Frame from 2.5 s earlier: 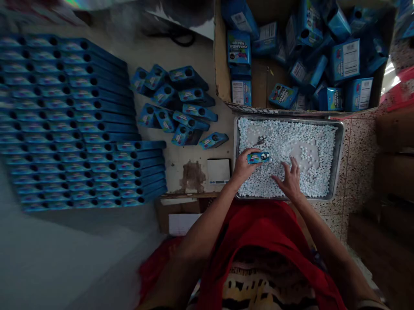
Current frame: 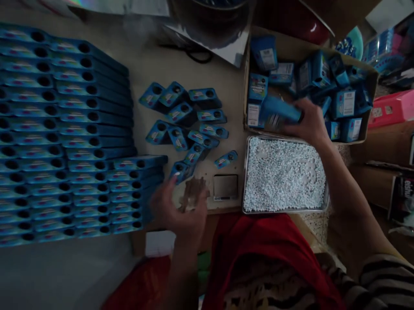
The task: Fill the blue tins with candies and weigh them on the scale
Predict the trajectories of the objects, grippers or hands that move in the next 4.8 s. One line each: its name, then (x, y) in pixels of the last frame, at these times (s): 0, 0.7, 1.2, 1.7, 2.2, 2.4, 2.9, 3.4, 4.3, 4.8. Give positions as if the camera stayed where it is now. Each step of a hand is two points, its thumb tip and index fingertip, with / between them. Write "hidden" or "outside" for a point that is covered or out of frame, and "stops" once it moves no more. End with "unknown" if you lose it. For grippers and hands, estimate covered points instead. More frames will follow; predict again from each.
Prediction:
blue candy tin: (281, 110) (284, 170) (296, 178) (285, 184) (276, 181) (274, 181) (272, 176) (266, 178) (275, 185) (275, 182)
left hand: (209, 189)/(173, 177) (277, 170)/(270, 161) (286, 177)/(279, 172) (272, 181)/(275, 175) (266, 182)/(269, 175) (265, 180)/(266, 175) (260, 178)/(264, 169) (259, 178)/(254, 171) (272, 183)/(272, 176) (271, 180)/(271, 173)
right hand: (281, 116)/(284, 113) (288, 178)/(291, 168) (299, 172)/(288, 171) (311, 175)/(305, 179) (307, 172)/(296, 177) (305, 172)/(291, 178) (301, 156)/(305, 150) (276, 168)/(279, 166) (305, 174)/(295, 178) (302, 183)/(286, 182)

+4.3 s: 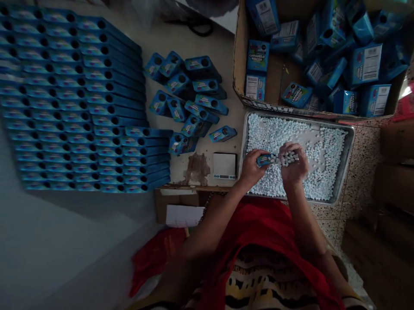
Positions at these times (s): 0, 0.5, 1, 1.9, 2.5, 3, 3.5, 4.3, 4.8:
blue candy tin: (265, 160) (265, 157) (257, 155) (268, 164) (263, 160) (192, 168) (197, 137) stops
blue candy tin: (296, 95) (296, 95) (296, 95) (296, 95) (296, 95) (296, 95) (295, 95) (267, 122) (251, 172)
left hand: (269, 164)/(269, 155) (268, 161)/(268, 153) (260, 160)/(257, 151) (267, 167)/(270, 159) (265, 165)/(264, 155) (198, 170)/(187, 164) unknown
right hand: (301, 147)/(289, 153) (295, 157)/(277, 156) (269, 175)/(267, 163) (308, 146)/(300, 159) (297, 161)/(298, 161) (291, 170)/(292, 162) (295, 96)/(303, 88) (282, 122)/(279, 114) (275, 180)/(275, 172)

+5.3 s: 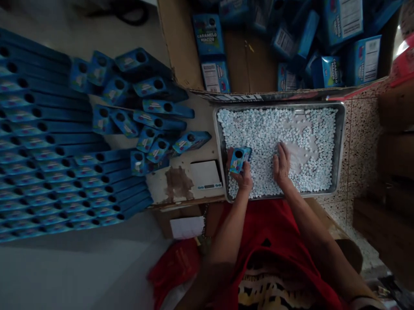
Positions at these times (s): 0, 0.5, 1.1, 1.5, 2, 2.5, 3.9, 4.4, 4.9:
blue candy tin: (239, 160) (262, 154) (249, 157) (249, 154) (249, 156) (246, 154) (253, 162) (255, 164) (248, 159)
left hand: (246, 160)/(240, 154) (264, 156)/(258, 152) (247, 162)/(251, 151) (247, 160)/(249, 149) (246, 161)/(248, 150) (251, 157)/(247, 146) (260, 164)/(257, 154) (260, 168)/(256, 158) (253, 166)/(249, 156)
right hand: (275, 157)/(277, 145) (279, 149)/(276, 147) (286, 140)/(280, 143) (295, 134)/(278, 142) (296, 136)/(267, 148) (275, 151)/(261, 150) (292, 145)/(285, 153) (296, 149)/(281, 163) (288, 158)/(289, 158)

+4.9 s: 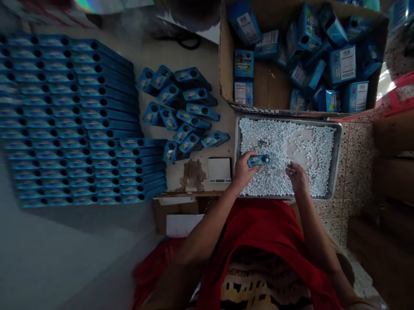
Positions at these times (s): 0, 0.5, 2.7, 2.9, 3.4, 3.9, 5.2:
blue candy tin: (259, 160) (251, 159) (181, 162) stops
blue candy tin: (243, 94) (243, 94) (256, 167) (241, 161) (256, 160) (271, 149) (263, 155)
left hand: (262, 167)/(259, 158) (255, 165)/(251, 154) (258, 171)/(256, 167) (245, 163)/(238, 159) (255, 164)/(248, 160) (274, 151)/(266, 148) (265, 158)/(262, 151)
right hand: (292, 163)/(292, 163) (278, 164)/(274, 163) (265, 162)/(264, 160) (264, 136)/(255, 132) (286, 154)/(284, 144) unknown

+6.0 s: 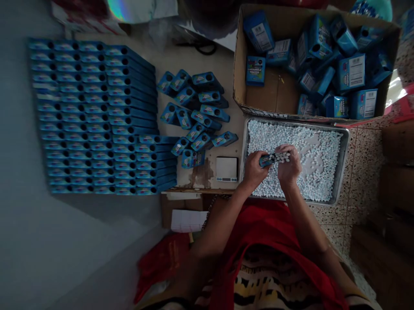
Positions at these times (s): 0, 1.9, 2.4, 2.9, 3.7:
blue candy tin: (267, 160) (264, 165) (265, 160) (251, 159) (259, 162)
left hand: (270, 164)/(269, 157) (266, 169)/(264, 161) (266, 164)/(263, 156) (252, 164)/(246, 156) (260, 168)/(260, 158)

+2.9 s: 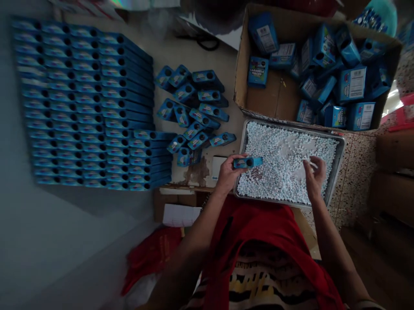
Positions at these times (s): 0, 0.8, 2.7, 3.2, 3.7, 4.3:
blue candy tin: (247, 162) (255, 165) (183, 165) stops
blue candy tin: (258, 71) (258, 71) (267, 150) (247, 153) (258, 151) (255, 154)
left hand: (249, 167)/(242, 158) (256, 171)/(256, 161) (204, 171)/(184, 164) (254, 155)/(250, 150) (266, 153)/(261, 150) (262, 158)/(258, 151)
right hand: (304, 162)/(307, 160) (268, 172)/(258, 166) (254, 161)/(262, 154) (289, 181)/(296, 176) (272, 166)/(280, 158) (294, 156)/(291, 155)

